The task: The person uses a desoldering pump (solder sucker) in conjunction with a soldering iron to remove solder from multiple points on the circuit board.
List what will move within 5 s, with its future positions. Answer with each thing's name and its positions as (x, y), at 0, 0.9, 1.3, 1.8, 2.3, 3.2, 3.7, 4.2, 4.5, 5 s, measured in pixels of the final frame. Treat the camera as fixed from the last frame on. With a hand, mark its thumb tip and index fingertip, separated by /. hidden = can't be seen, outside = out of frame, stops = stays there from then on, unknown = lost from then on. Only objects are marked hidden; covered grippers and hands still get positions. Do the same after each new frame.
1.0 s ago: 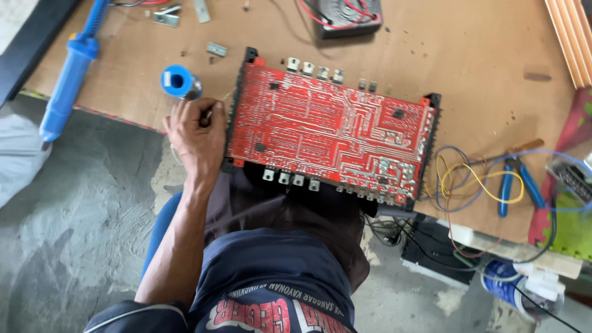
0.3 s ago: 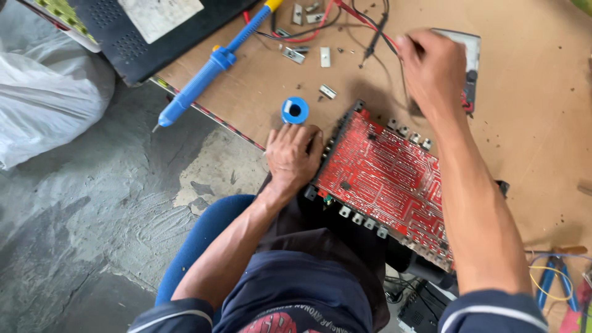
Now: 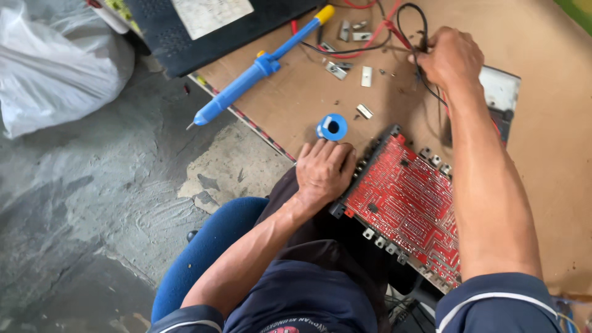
red multimeter probe with lead: (398, 34) (396, 31) (479, 93) outside (508, 324) (438, 290) (431, 285) (409, 251) (416, 255) (416, 261)
black multimeter probe with lead: (424, 43) (421, 26) (557, 1) outside outside outside (437, 314) (493, 332) (485, 305) (479, 315)
left hand: (354, 147)/(347, 154) (348, 144)/(344, 154) (353, 148)/(348, 157) (364, 164)/(363, 153) (467, 323)/(477, 296) (437, 283)/(448, 263) (437, 299)/(419, 241) (423, 261)/(428, 250) (434, 267)/(438, 257) (432, 270)/(435, 261)
right hand: (410, 55)/(425, 49) (402, 42)/(404, 27) outside/(534, 5) outside (506, 316)/(487, 307) outside (430, 309)/(415, 304) (524, 320)/(483, 302) (466, 296)/(471, 294) (455, 288)/(461, 282)

